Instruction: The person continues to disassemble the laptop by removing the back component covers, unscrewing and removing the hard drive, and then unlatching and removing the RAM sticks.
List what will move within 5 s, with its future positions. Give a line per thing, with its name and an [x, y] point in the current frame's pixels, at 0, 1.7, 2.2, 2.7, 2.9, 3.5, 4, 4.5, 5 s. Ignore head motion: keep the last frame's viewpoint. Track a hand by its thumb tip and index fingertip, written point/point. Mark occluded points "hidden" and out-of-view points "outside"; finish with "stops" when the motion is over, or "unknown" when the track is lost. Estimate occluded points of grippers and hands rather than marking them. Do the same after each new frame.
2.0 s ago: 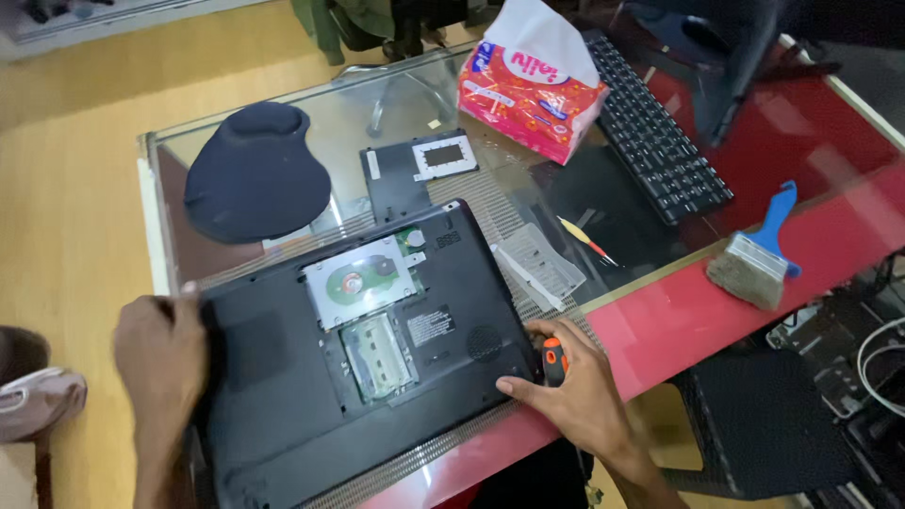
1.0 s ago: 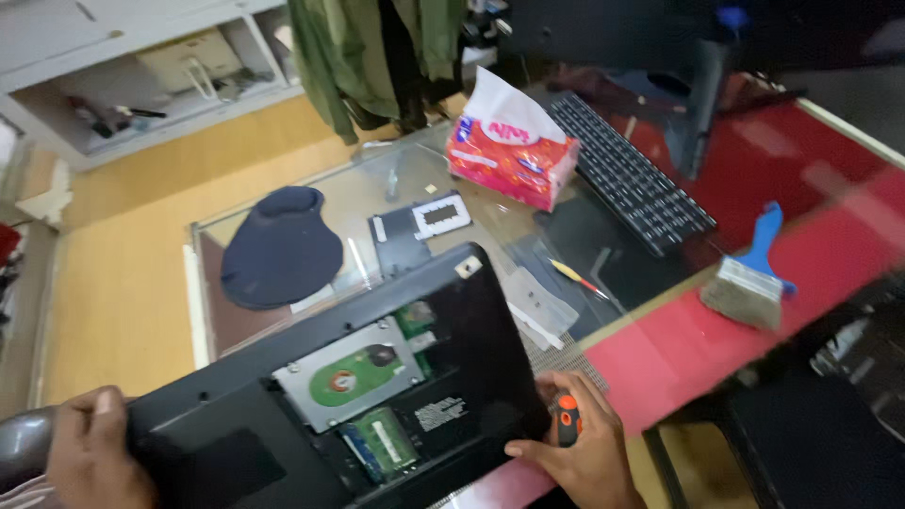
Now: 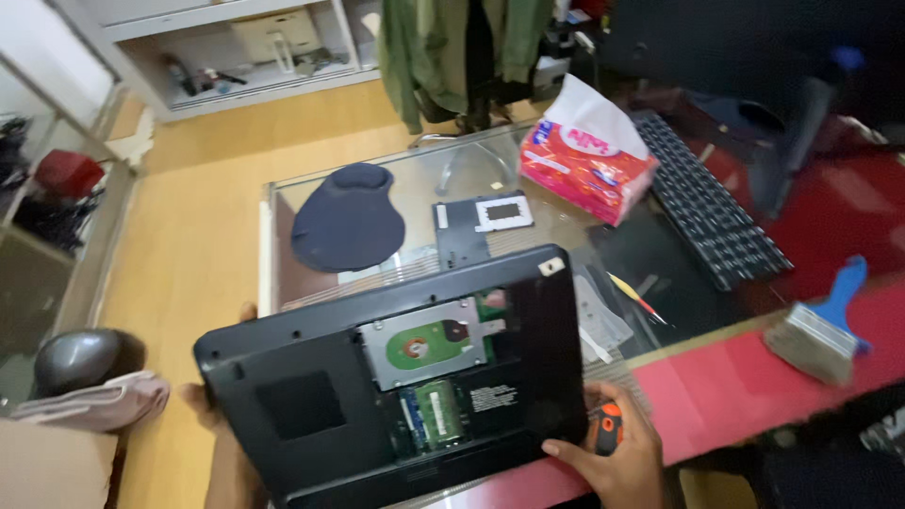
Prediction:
orange and black screwdriver: [608, 427] [754, 405] [707, 330] [651, 239] [625, 198] [578, 227] [531, 216] [513, 214] [481, 229]
left hand: [188, 395]/[253, 315] [233, 358]/[280, 311] [265, 342]/[292, 319] [275, 344]/[289, 334] [267, 354]/[283, 330] [291, 333]/[271, 369] [304, 330]/[285, 349] stops
right hand: [548, 449]/[586, 399] [742, 403]/[715, 397] unknown

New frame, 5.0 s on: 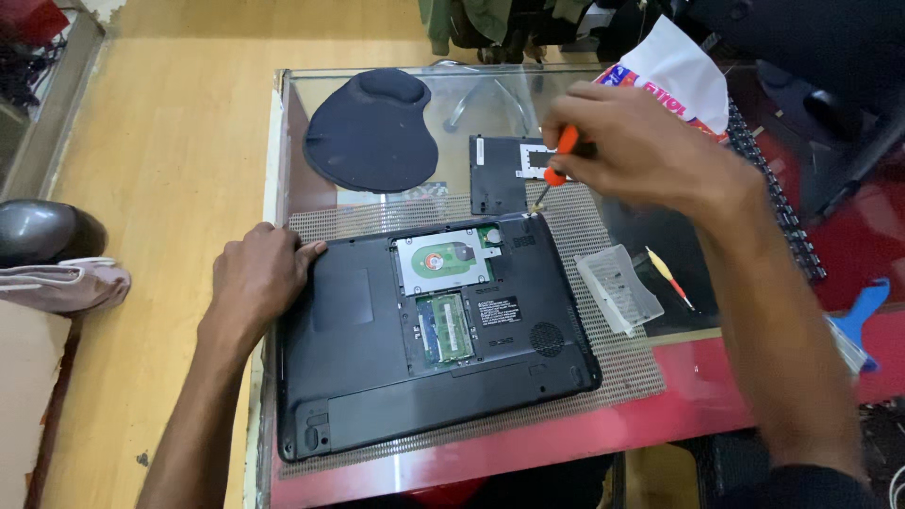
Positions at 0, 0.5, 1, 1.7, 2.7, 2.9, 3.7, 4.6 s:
orange and black screwdriver: [559, 167] [565, 154] [569, 154] [572, 156] [591, 156] [611, 146] [687, 161] [770, 189]
left hand: [324, 248]/[291, 266] [486, 211]/[494, 203] [572, 201]/[555, 195] [573, 200]/[559, 197] [537, 213]/[551, 190] [516, 221]/[544, 207] [632, 248]/[601, 226] [669, 306]/[664, 298]
right hand: [553, 166]/[571, 153] [585, 140]/[574, 141] [581, 140]/[583, 86] [645, 116]/[603, 77] [590, 140]/[598, 109] [623, 123]/[636, 101] [707, 113]/[740, 117] [815, 138]/[840, 144]

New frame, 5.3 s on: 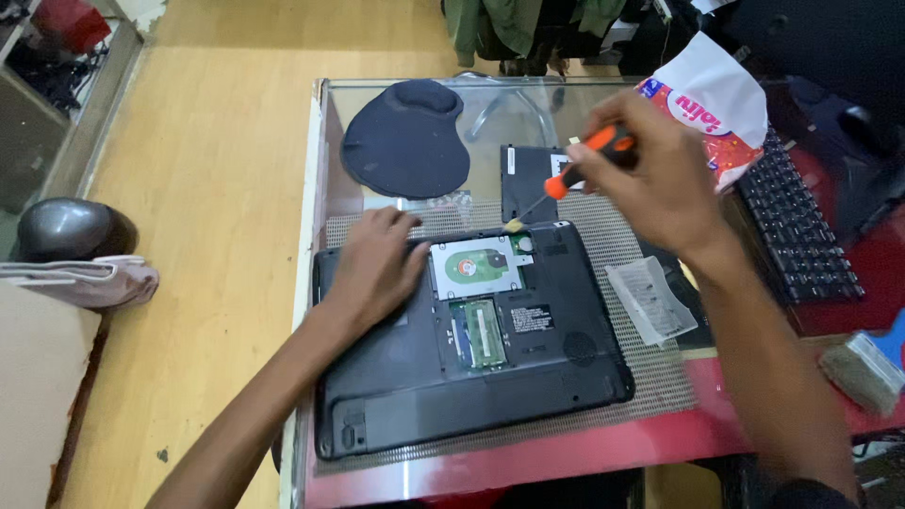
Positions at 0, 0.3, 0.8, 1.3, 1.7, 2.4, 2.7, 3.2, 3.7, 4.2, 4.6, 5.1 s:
orange and black screwdriver: [566, 180] [531, 168] [497, 182] [496, 186] [493, 182] [497, 179] [489, 157] [420, 186] [365, 198] [369, 211] [384, 203] [366, 190]
left hand: [429, 256]/[425, 237] [376, 254]/[376, 256] [374, 251]/[377, 251] [374, 252]/[376, 253] [376, 255]/[377, 248] [376, 254]/[378, 246] [380, 258]/[380, 238] [362, 261]/[392, 240] [363, 252]/[385, 234] [375, 224]/[384, 222] [402, 217]/[374, 231] [397, 218]/[385, 239]
right hand: [576, 156]/[595, 144] [531, 148]/[547, 135] [502, 175]/[501, 178] [499, 179]/[515, 181] [498, 173]/[477, 166] [504, 178]/[489, 151] [497, 159]/[489, 139] [429, 187]/[418, 161] [356, 192]/[359, 199] [372, 200]/[338, 186] [355, 178]/[349, 137] [430, 143]/[413, 175]

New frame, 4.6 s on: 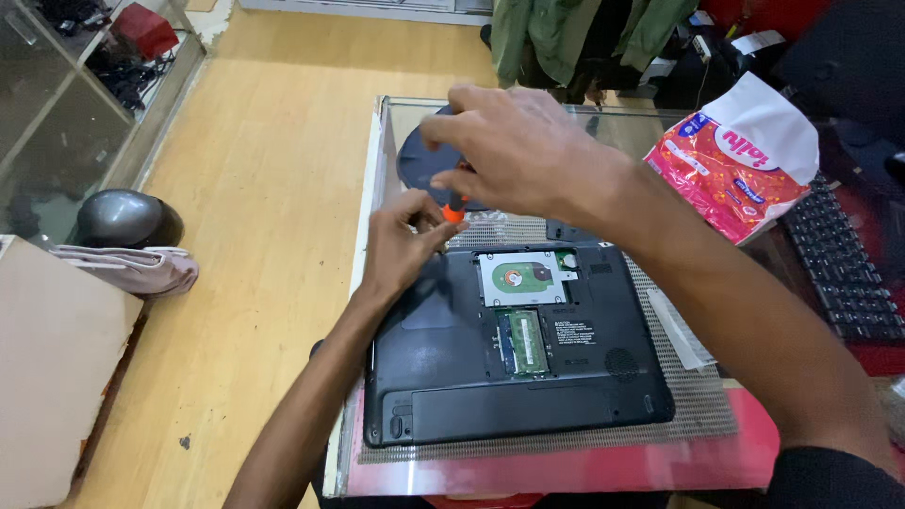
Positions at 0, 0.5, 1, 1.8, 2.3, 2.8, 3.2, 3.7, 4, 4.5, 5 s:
orange and black screwdriver: [452, 209] [440, 196] [452, 204] [448, 197] [456, 203] [473, 178] [503, 164] [495, 167] [427, 189] [393, 197] [375, 205]
left hand: [463, 224]/[436, 235] [458, 225]/[445, 244] [465, 229]/[444, 248] [460, 229]/[439, 248] [464, 234]/[448, 249] [422, 248]/[450, 219] [442, 238]/[445, 241] [447, 235]/[442, 225] [328, 308]/[332, 290] [356, 431]/[353, 407] [337, 433]/[337, 417]
right hand: [434, 184]/[432, 147] [510, 156]/[493, 183] [487, 152]/[464, 153] [475, 154]/[455, 151] [470, 177]/[470, 172] [469, 164]/[470, 144] [518, 143]/[524, 126] [501, 129]/[522, 124] [428, 167]/[441, 155] [398, 193]/[383, 181] [365, 207]/[358, 185]

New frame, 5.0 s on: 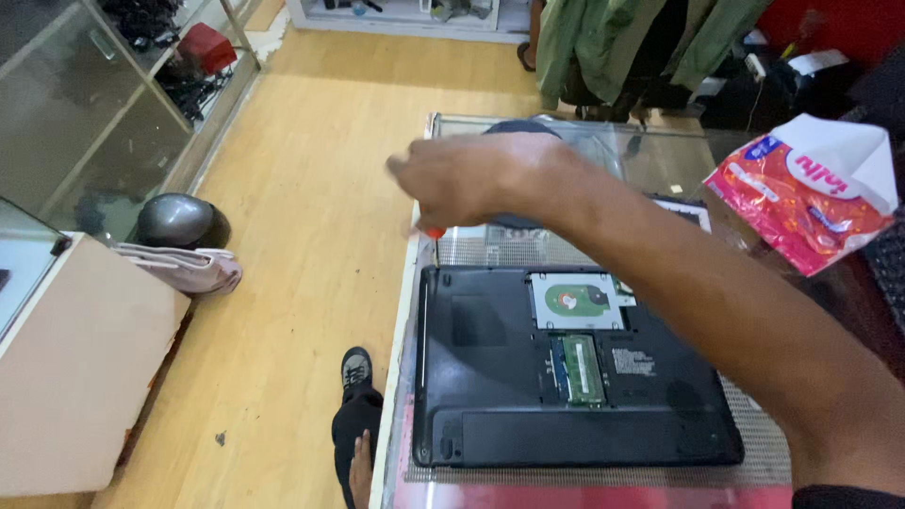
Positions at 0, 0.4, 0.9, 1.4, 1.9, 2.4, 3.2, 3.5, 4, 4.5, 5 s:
orange and black screwdriver: [436, 230] [435, 217] [430, 228] [442, 233] [432, 225] [430, 223] [489, 205] [545, 224] [639, 241] [864, 284] outside
left hand: [371, 452]/[372, 435] [324, 352]/[335, 337] [454, 255]/[439, 260] [461, 254]/[445, 266] [456, 254]/[439, 266] [454, 251]/[440, 262] [429, 284]/[434, 264] [465, 290]/[465, 296] [552, 299]/[563, 286] [710, 332]/[710, 334] [814, 373]/[808, 373]
right hand: [426, 233]/[419, 210] [437, 219]/[420, 209] [437, 215]/[415, 168] [429, 214]/[413, 178] [471, 166]/[447, 180] [440, 187]/[424, 168] [489, 180]/[490, 160] [548, 195]/[557, 176] [641, 199]/[678, 195] [893, 246]/outside outside

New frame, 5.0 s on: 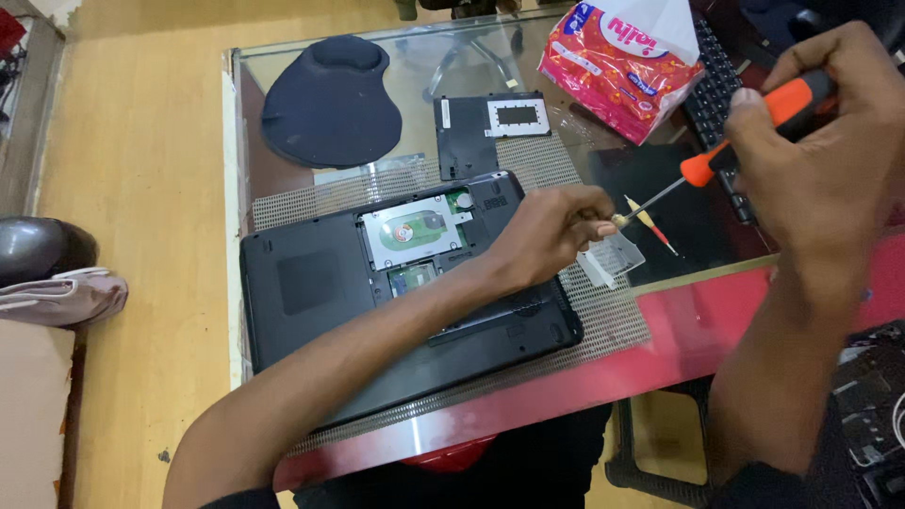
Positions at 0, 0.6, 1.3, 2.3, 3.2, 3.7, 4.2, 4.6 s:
orange and black screwdriver: [707, 164] [735, 195] [791, 214] hidden [385, 152] [396, 155] [338, 140] [318, 141]
left hand: [615, 236]/[610, 237] [640, 269]/[622, 276] [504, 250]/[531, 226] unknown
right hand: [745, 101]/[776, 96] [766, 133]/[793, 118] [844, 250]/[843, 225] [426, 296]/[434, 293] [399, 133]/[417, 113] [408, 140]/[419, 116] [342, 112]/[344, 126] [326, 136]/[262, 111]

